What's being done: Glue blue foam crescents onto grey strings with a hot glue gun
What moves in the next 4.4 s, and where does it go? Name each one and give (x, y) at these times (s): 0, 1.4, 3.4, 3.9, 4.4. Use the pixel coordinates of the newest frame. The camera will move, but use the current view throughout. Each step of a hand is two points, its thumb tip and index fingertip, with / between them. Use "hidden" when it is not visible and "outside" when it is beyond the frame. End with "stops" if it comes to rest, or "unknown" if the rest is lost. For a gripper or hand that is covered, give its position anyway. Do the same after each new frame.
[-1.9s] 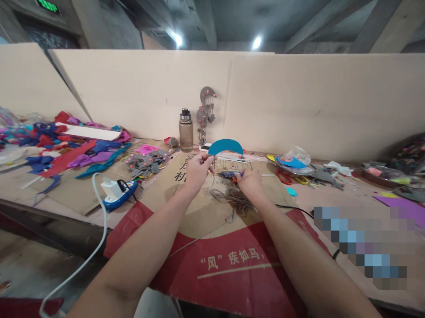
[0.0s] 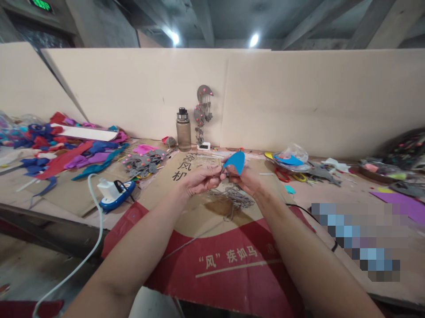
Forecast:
blue foam crescent: (236, 160) (201, 142) stops
dark blue hot glue gun: hidden (234, 176) (227, 155) (224, 157) (224, 158)
left hand: (223, 168)/(222, 173) (210, 157)/(208, 160) stops
right hand: (226, 165)/(224, 164) (237, 164)/(240, 170) (224, 167)/(223, 163) (222, 169)/(221, 160) (221, 169)/(221, 158)

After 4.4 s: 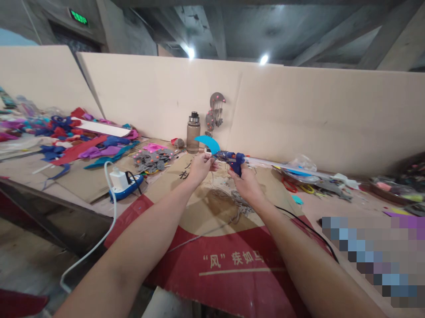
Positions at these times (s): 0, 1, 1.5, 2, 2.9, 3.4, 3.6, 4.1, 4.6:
blue foam crescent: (210, 141) (207, 139) (208, 140) (219, 141) (224, 144) (225, 143) (227, 146) (238, 159) (245, 156)
dark blue hot glue gun: (233, 159) (234, 159) (237, 168) (236, 178) stops
left hand: (216, 158)/(214, 161) (212, 155)/(213, 158) (214, 156)/(215, 159) (220, 159)/(221, 161) (227, 163)/(227, 164) (230, 163)/(229, 166) (233, 162)/(228, 166) (235, 172)/(233, 175) (236, 169)/(237, 169)
right hand: (229, 170)/(230, 160) (232, 170)/(233, 158) (236, 176)/(237, 175) (237, 181)/(242, 182) (234, 161)/(233, 165) (236, 162)/(235, 166) (235, 162)/(236, 165) (237, 169)/(234, 165) (236, 165)/(242, 167)

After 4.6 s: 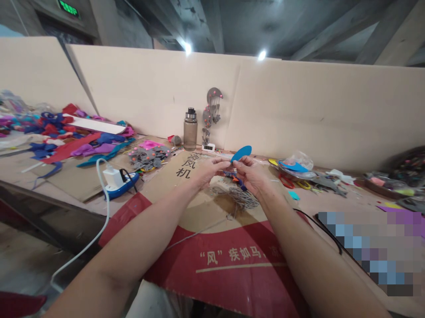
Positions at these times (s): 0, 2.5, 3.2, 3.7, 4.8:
blue foam crescent: (242, 152) (212, 144) (219, 144) (217, 143) (209, 135)
dark blue hot glue gun: (235, 178) (233, 152) (230, 154) (231, 155) (236, 172)
left hand: (233, 165)/(235, 166) (209, 154)/(209, 156) (212, 154)/(213, 157) (212, 153)/(211, 157) (201, 145)/(200, 148)
right hand: (233, 161)/(240, 164) (231, 164)/(230, 156) (228, 166)/(228, 155) (229, 166)/(229, 157) (236, 176)/(239, 178)

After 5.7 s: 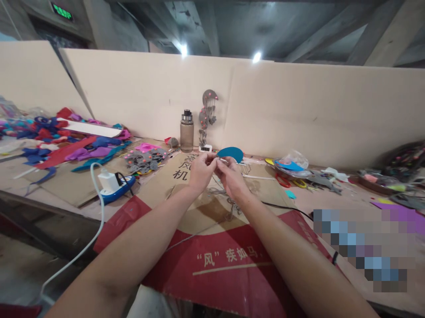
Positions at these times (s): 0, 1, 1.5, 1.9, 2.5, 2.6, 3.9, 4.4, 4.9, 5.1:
blue foam crescent: (231, 152) (232, 151) (236, 151) (241, 154) (225, 149) (223, 149) (208, 139) (204, 142) stops
dark blue hot glue gun: hidden (225, 174) (225, 174) (225, 174) (225, 174) (225, 174) (232, 176) (245, 149) (234, 154) (228, 156)
left hand: (217, 159)/(218, 158) (220, 158)/(219, 160) (223, 160)/(222, 162) (224, 161)/(223, 164) (230, 166)/(229, 170) (232, 169)/(231, 171) (214, 157)/(215, 160) (211, 158)/(211, 160) stops
right hand: (217, 160)/(222, 159) (225, 159)/(224, 161) (227, 159)/(226, 161) (227, 161)/(230, 163) (230, 163)/(231, 164) (230, 164)/(231, 165) (236, 183)/(238, 182) (237, 163)/(239, 157) unknown

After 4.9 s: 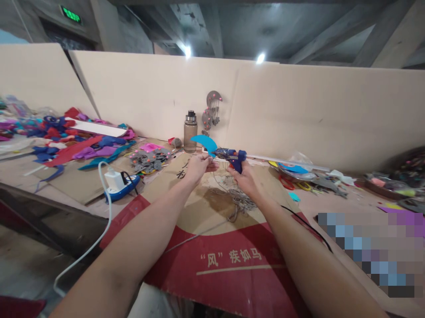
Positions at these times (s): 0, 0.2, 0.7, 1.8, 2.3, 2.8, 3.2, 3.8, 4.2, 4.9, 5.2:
blue foam crescent: (207, 142) (208, 141) (208, 142) (216, 143) (220, 144) (220, 143) (221, 143) (231, 153) (243, 156) (238, 154) (239, 153)
dark blue hot glue gun: (238, 155) (232, 157) (231, 158) (236, 173) (234, 174) stops
left hand: (212, 158)/(213, 161) (214, 158)/(213, 162) (213, 158)/(214, 161) (223, 160)/(222, 164) (221, 162)/(222, 162) (224, 162)/(224, 167) (226, 163)/(225, 168) (231, 169)/(227, 174) (234, 167)/(233, 172) (227, 163)/(226, 167) (226, 162)/(225, 166)

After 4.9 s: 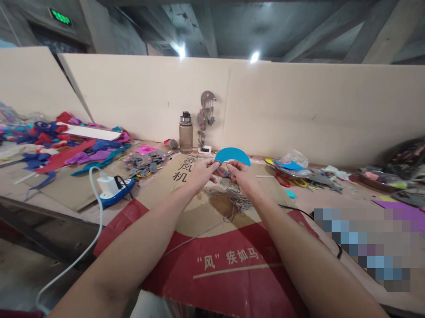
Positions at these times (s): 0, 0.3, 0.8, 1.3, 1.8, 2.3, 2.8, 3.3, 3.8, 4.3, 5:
blue foam crescent: (233, 154) (234, 152) (229, 148) (221, 146) (215, 150) (211, 150) (213, 149) (212, 149) (210, 146) (224, 151) (228, 153)
dark blue hot glue gun: (228, 175) (228, 175) (231, 175) (234, 176) (252, 151) (228, 157) (227, 158) (228, 158) (228, 158) (235, 172) hidden
left hand: (222, 163)/(222, 167) (222, 162)/(220, 166) (216, 158)/(217, 162) (209, 155)/(211, 160) (206, 158)/(208, 163) (205, 159)/(207, 163) (208, 158)/(208, 163) (207, 158)/(208, 163) (201, 156)/(204, 159) (213, 159)/(214, 164) (215, 160)/(218, 163)
right hand: (226, 164)/(228, 166) (226, 163)/(230, 167) (222, 170)/(225, 174) (239, 183)/(241, 183) (243, 165)/(246, 157) (224, 169)/(225, 165) (224, 170)/(224, 164) (224, 170)/(224, 162) (226, 170)/(226, 162) (236, 178)/(240, 178) (222, 161)/(224, 166)

